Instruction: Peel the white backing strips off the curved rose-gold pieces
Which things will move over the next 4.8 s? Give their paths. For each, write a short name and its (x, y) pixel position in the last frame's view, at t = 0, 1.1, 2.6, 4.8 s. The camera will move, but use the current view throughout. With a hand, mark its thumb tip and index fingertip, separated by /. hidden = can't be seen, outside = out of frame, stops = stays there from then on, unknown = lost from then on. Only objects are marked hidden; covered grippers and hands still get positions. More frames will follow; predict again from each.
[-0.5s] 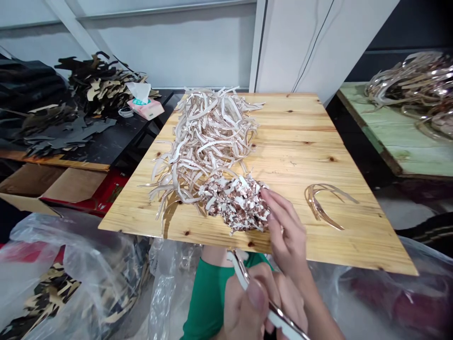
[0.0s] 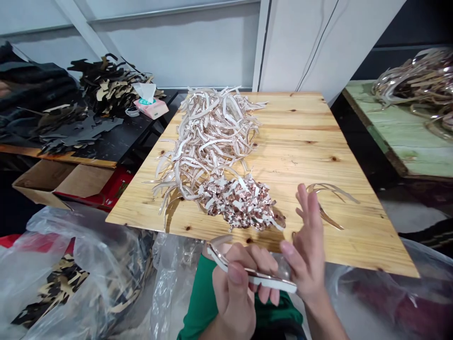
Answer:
curved rose-gold piece: (248, 276) (166, 102) hidden hidden
curved rose-gold piece: (322, 187) (322, 187) hidden (359, 221)
left hand: (232, 262)/(252, 288) (174, 87)/(185, 122) unknown
right hand: (283, 243)/(306, 198) (323, 213)/(318, 213) unknown

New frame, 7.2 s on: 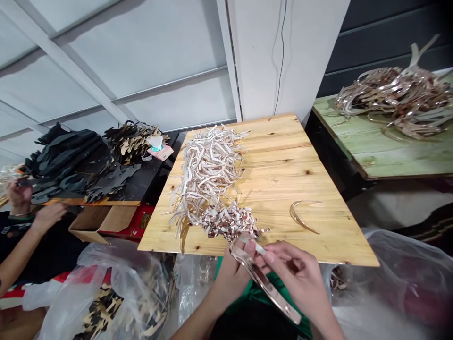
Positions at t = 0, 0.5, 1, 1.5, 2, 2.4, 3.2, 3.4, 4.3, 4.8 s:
curved rose-gold piece: (246, 262) (234, 243) (206, 255) (189, 248) (180, 235) (173, 239) (180, 234) (180, 232) (177, 248) (213, 231)
left hand: (254, 239)/(254, 258) (253, 228)/(257, 245) (210, 228)/(215, 248) (198, 247)/(193, 262) (184, 245)/(188, 264) (174, 234)/(184, 254) (182, 239)/(192, 258) (179, 234)/(191, 258) (156, 218)/(165, 243) (209, 249)/(219, 239)
right hand: (264, 252)/(259, 254) (265, 246)/(259, 243) (219, 237)/(218, 238) (202, 251)/(211, 255) (196, 254)/(202, 257) (191, 248)/(187, 254) (186, 247)/(188, 255) (188, 247)/(191, 257) (226, 248)/(220, 215) (218, 246)/(205, 248)

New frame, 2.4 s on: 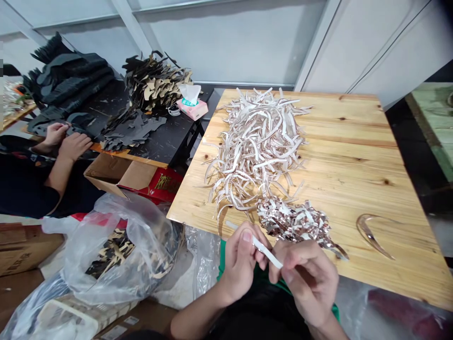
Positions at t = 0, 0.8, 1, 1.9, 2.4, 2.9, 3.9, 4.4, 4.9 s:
curved rose-gold piece: (244, 234) (245, 225) (247, 224) (278, 263) (314, 243) (273, 248) (247, 221) (238, 223) (232, 264)
left hand: (246, 229)/(255, 254) (254, 236)/(261, 259) (252, 229)/(261, 260) (243, 209)/(245, 243) (345, 285)/(322, 256) (305, 242)/(319, 245) (283, 226)/(307, 235) (276, 227)/(298, 224) (260, 241)/(273, 236)
right hand: (287, 261)/(286, 270) (263, 248)/(268, 261) (270, 252)/(274, 267) (309, 260)/(325, 223) (320, 265)/(302, 263) (310, 263)/(300, 263) (293, 262)/(279, 240) (287, 263)/(275, 239) (272, 252)/(267, 254)

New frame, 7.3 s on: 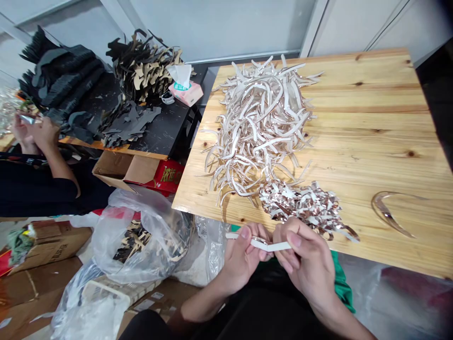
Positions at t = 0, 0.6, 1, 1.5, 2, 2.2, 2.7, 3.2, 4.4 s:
curved rose-gold piece: (253, 242) (256, 240) (269, 248) (240, 236) (232, 252) (231, 252) (245, 244) (251, 245) (234, 141)
white backing strip: (279, 246) (283, 248) (300, 249) (296, 242) (274, 257) (275, 269) (289, 249) (306, 243) hidden
left hand: (246, 225)/(248, 253) (259, 231)/(267, 255) (264, 228)/(264, 253) (223, 222)/(234, 241) (218, 254)/(242, 262) (255, 243)/(250, 261) (248, 231)/(256, 257) (243, 226)/(248, 252) (259, 141)/(242, 165)
right hand: (285, 227)/(290, 256) (293, 233)/(294, 264) (320, 230)/(318, 267) (349, 240)/(320, 260) (251, 248)/(256, 264) (257, 255)/(266, 271) (264, 237)/(264, 262) (314, 224)/(313, 254) (413, 203)/(451, 197)

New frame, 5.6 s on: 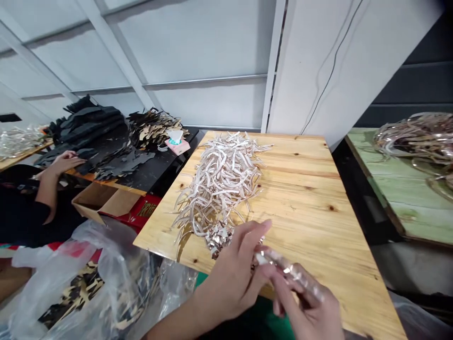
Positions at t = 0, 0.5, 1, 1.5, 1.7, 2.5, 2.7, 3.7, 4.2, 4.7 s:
curved rose-gold piece: (280, 263) (272, 267) (297, 299) (267, 299) (263, 303) (253, 296) (247, 295) (238, 297) (264, 326) (230, 273)
left hand: (265, 267)/(267, 224) (263, 267)/(282, 263) (272, 265)/(285, 248) (294, 277)/(307, 276) (294, 281)/(310, 281) (285, 277)/(303, 277) (283, 275)/(300, 275) (269, 275)/(291, 274) (276, 298)/(296, 288) (279, 333)/(257, 332)
right hand: (265, 270)/(261, 277) (279, 296)/(268, 276) (302, 290)/(294, 282) (294, 287)/(281, 282) (293, 291)/(281, 284) (286, 287)/(275, 281) (283, 292)/(271, 279) (272, 298)/(261, 281) (272, 292)/(264, 299) (275, 335)/outside

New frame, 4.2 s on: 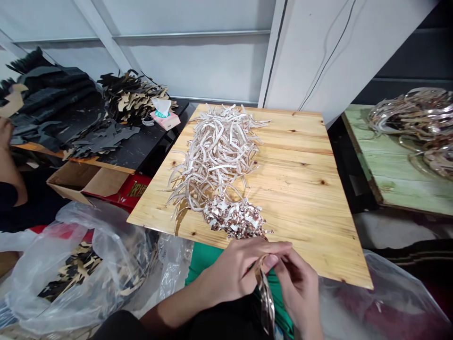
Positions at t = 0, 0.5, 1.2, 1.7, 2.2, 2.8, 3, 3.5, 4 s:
curved rose-gold piece: (262, 281) (229, 243) (238, 255) (240, 270) (225, 255) (224, 259) (223, 260) (224, 255) (222, 254)
left hand: (277, 258)/(294, 249) (279, 285)/(257, 286) (272, 295)/(259, 304) (258, 276)/(249, 297) (274, 289)/(252, 284) (263, 272)/(253, 292) (270, 296)/(254, 290) (270, 277)/(259, 288) (273, 286)/(258, 287)
right hand: (270, 254)/(262, 261) (275, 288)/(274, 309) (275, 299)/(272, 316) (294, 299)/(278, 311) (263, 275)/(261, 294) (275, 278)/(272, 310) (274, 277)/(271, 307) stops

